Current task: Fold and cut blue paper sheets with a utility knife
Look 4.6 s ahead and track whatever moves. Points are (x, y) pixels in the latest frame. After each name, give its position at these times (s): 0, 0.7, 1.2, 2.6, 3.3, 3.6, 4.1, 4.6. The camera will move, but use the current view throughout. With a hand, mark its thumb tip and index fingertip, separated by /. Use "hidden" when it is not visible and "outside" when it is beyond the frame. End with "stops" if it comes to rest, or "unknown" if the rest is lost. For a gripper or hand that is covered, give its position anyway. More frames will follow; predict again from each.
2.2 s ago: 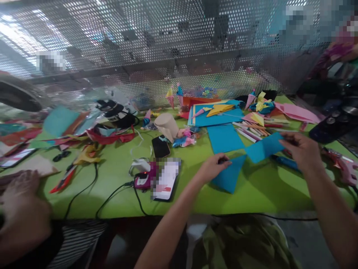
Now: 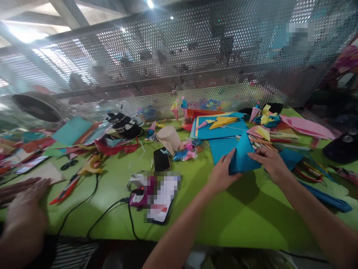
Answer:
blue paper sheet: (244, 157) (235, 152) (237, 192) (238, 195) stops
left hand: (243, 176)/(235, 149) (226, 154)/(225, 154) (228, 190)/(221, 174) (223, 194)/(219, 189) (217, 194)/(218, 188) (216, 196)/(219, 194) (220, 198)/(219, 194) (221, 201)/(221, 193)
right hand: (247, 153)/(258, 159) (247, 154)/(251, 150) (263, 201)/(237, 189) (252, 197)/(253, 192) (251, 194)/(261, 202) (251, 197)/(260, 201) (252, 199)/(258, 199) (249, 193)/(255, 191)

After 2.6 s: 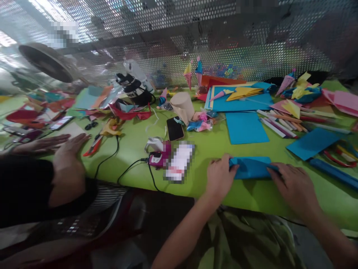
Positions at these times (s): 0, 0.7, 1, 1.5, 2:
right hand: (268, 172)/(268, 168) (268, 169)/(276, 177) (266, 172)/(274, 177) (267, 173)/(271, 174) (264, 168)/(269, 167)

